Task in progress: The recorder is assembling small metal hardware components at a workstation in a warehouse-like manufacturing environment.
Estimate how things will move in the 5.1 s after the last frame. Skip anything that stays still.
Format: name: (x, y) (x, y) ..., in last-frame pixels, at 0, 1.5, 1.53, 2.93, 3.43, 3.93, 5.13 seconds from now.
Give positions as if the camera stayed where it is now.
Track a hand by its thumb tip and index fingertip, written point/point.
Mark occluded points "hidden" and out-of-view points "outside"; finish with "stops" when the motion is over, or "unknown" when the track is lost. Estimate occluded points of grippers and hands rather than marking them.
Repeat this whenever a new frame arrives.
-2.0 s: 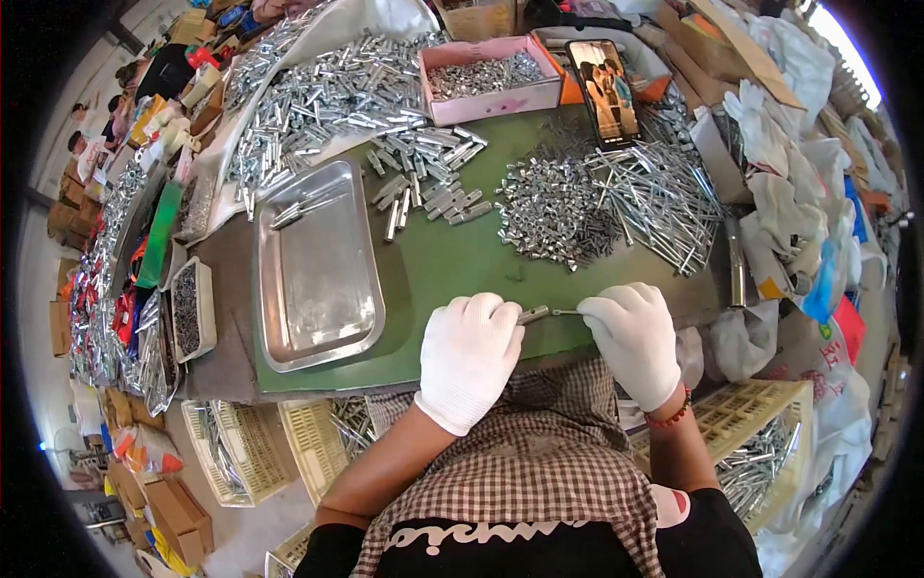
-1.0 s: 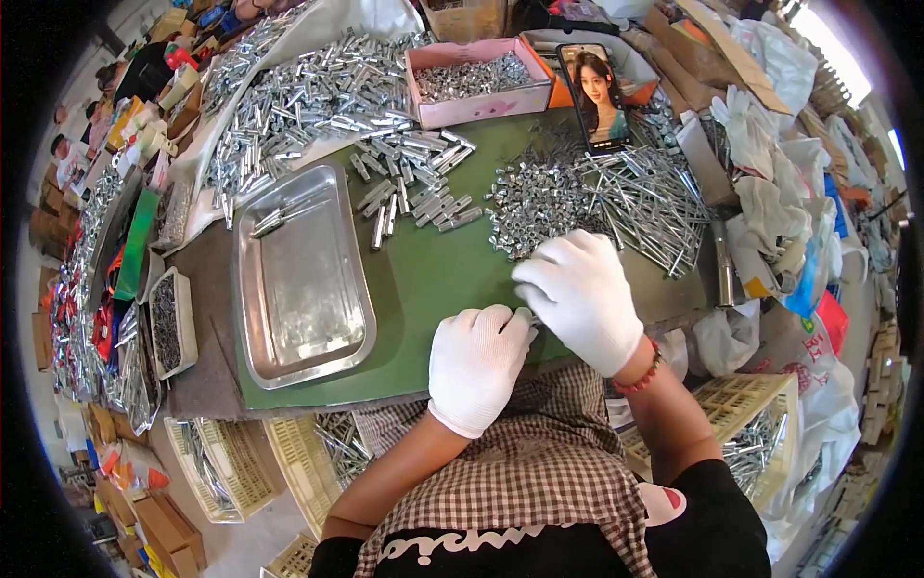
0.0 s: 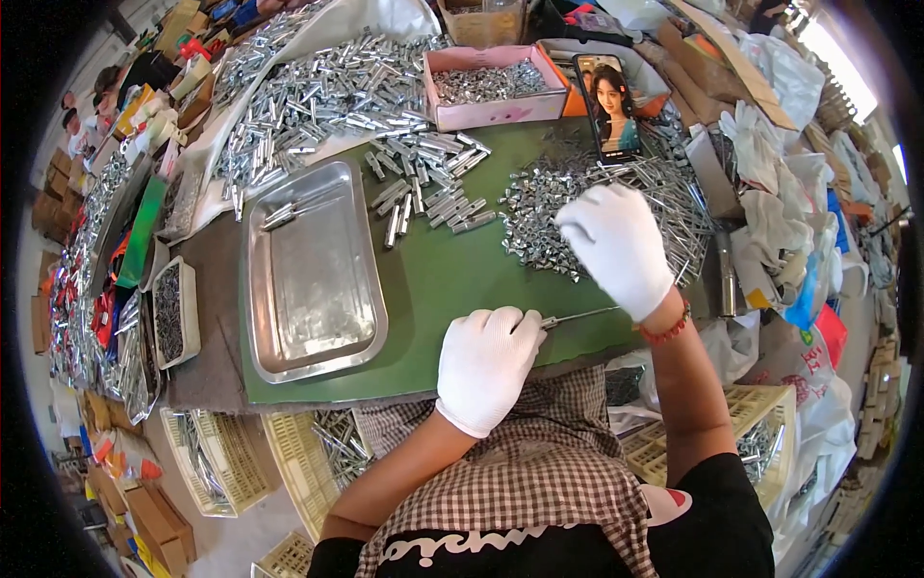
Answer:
thick cylindrical steel tool: (726, 275) (726, 275) (726, 275) (726, 275) (726, 275) (726, 275) (615, 322)
right hand: (567, 230)/(568, 232) (565, 227)/(565, 223) (563, 229)/(563, 225) (609, 262)/(608, 256) (568, 318)/(563, 298) (558, 339)/(544, 322) (605, 354)/(623, 299)

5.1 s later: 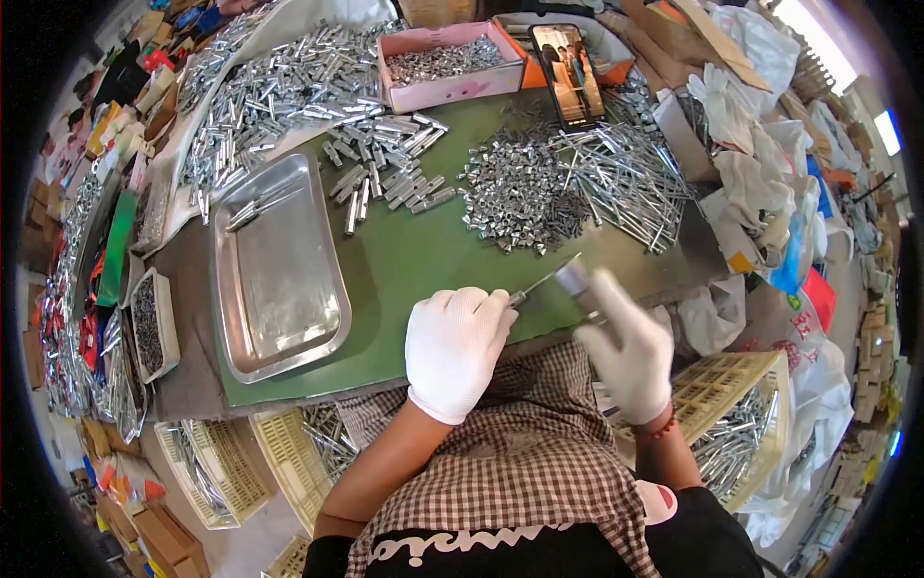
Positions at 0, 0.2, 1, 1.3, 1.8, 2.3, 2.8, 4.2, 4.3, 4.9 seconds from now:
thick cylindrical steel tool: (585, 293) (692, 251) hidden hidden (705, 253) stops
thin metal rod: (550, 275) (546, 275) (542, 294) hidden hidden hidden hidden hidden hidden hidden
thin metal rod: hidden hidden hidden hidden (602, 256) (595, 262) (568, 285) (563, 286) stops
left hand: (507, 318)/(502, 301) (501, 320)/(498, 303) (499, 315)/(493, 311) (258, 245)/(254, 238) (315, 204)/(315, 183) (354, 222)/(357, 218) (510, 311)/(509, 297) stops
right hand: (580, 329)/(593, 269) (681, 270)/(704, 239) (681, 178)/(683, 172) (682, 232)/(673, 220) (629, 260)/(625, 248) (614, 266)/(610, 254) (581, 289)/(580, 284) (575, 217)/(580, 215) (577, 220)/(581, 219) (569, 256)/(561, 253)

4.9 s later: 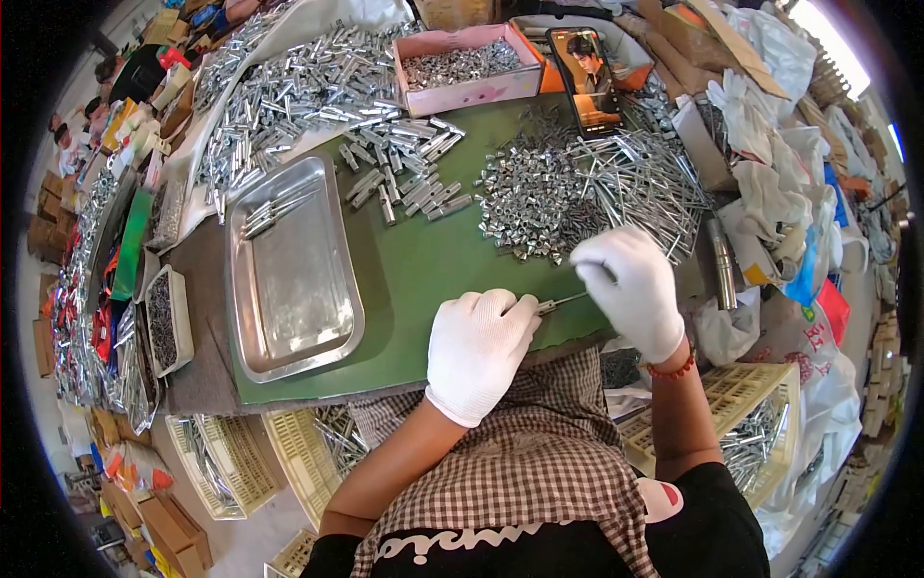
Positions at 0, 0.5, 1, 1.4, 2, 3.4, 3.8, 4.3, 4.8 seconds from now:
thick cylindrical steel tool: (722, 264) (722, 264) (722, 264) (724, 254) (574, 322) (733, 268) stops
short metal sleeve: (543, 308) (542, 309) (543, 308) (543, 306) (534, 310) (514, 317) (259, 227) hidden hidden
thin metal rod: (573, 296) (555, 305) (571, 294) (582, 286) (588, 283) (562, 311) (292, 208) hidden hidden
left hand: (529, 322)/(528, 308) (530, 325)/(527, 313) (526, 324)/(521, 321) (530, 325)/(531, 309) (531, 326)/(528, 314) (509, 325)/(511, 312) (266, 247)/(262, 241) (315, 219)/(315, 197) (450, 218)/(450, 213)
right hand: (587, 265)/(579, 262) (564, 306)/(554, 300) (556, 323)/(551, 310) (715, 263)/(732, 228) (570, 349)/(577, 287) (670, 203)/(679, 181) (671, 190)/(675, 185) (702, 231)/(713, 211) (603, 292)/(594, 274)

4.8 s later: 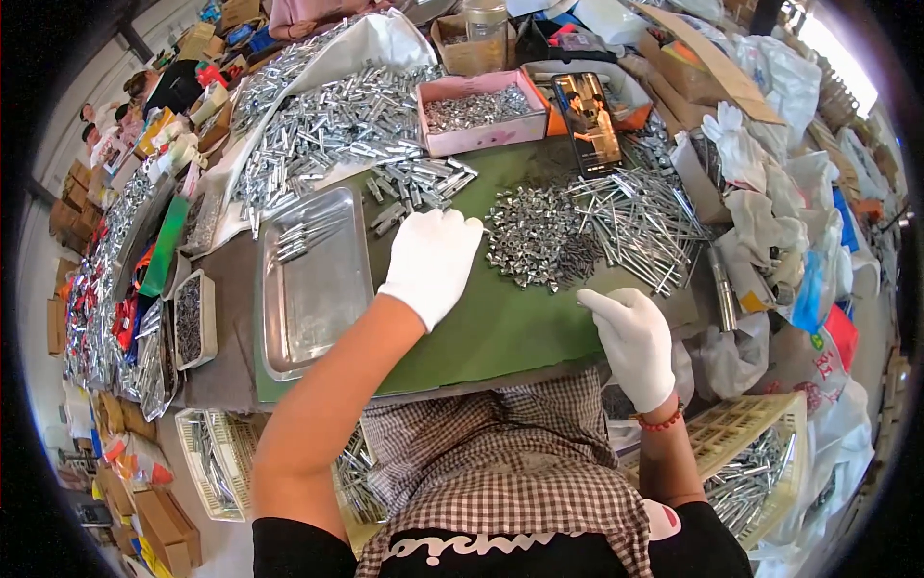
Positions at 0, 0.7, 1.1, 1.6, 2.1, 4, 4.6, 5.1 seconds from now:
short metal sleeve: hidden (525, 334) (528, 335) (527, 335) (528, 334) (528, 343) (507, 347) (302, 257)
thin metal rod: (585, 303) (560, 326) (551, 329) (569, 319) (561, 321) (550, 336) (539, 338) (329, 244)
left hand: (464, 247)/(464, 243) (517, 347)/(518, 336) (518, 349)/(518, 338) (518, 348)/(516, 339) (519, 348)/(519, 337) (533, 347)/(529, 337) (512, 347)/(510, 336) (301, 263)/(300, 255)
right hand: (599, 318)/(591, 300) (574, 328)/(570, 324) (565, 331)/(561, 325) (601, 284)/(602, 279) (584, 306)/(575, 300) (562, 336)/(562, 329) (557, 343)/(560, 329) (548, 350)/(554, 317)

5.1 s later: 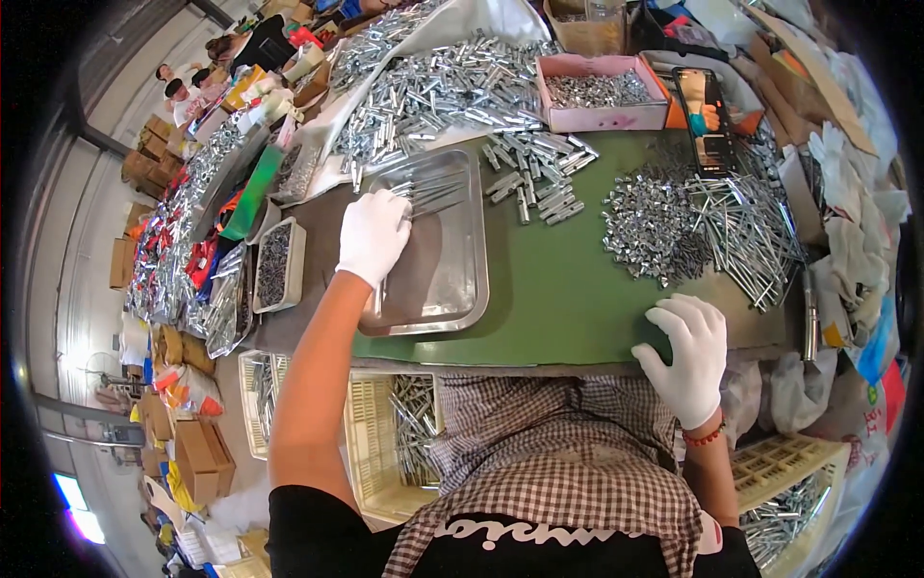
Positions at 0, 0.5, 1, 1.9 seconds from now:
rectangular steel tray: (422, 246) (422, 246) (421, 241) (427, 265)
left hand: (403, 223)/(403, 215) (409, 201)/(411, 196) (457, 337)/(449, 299) (406, 254)/(406, 237)

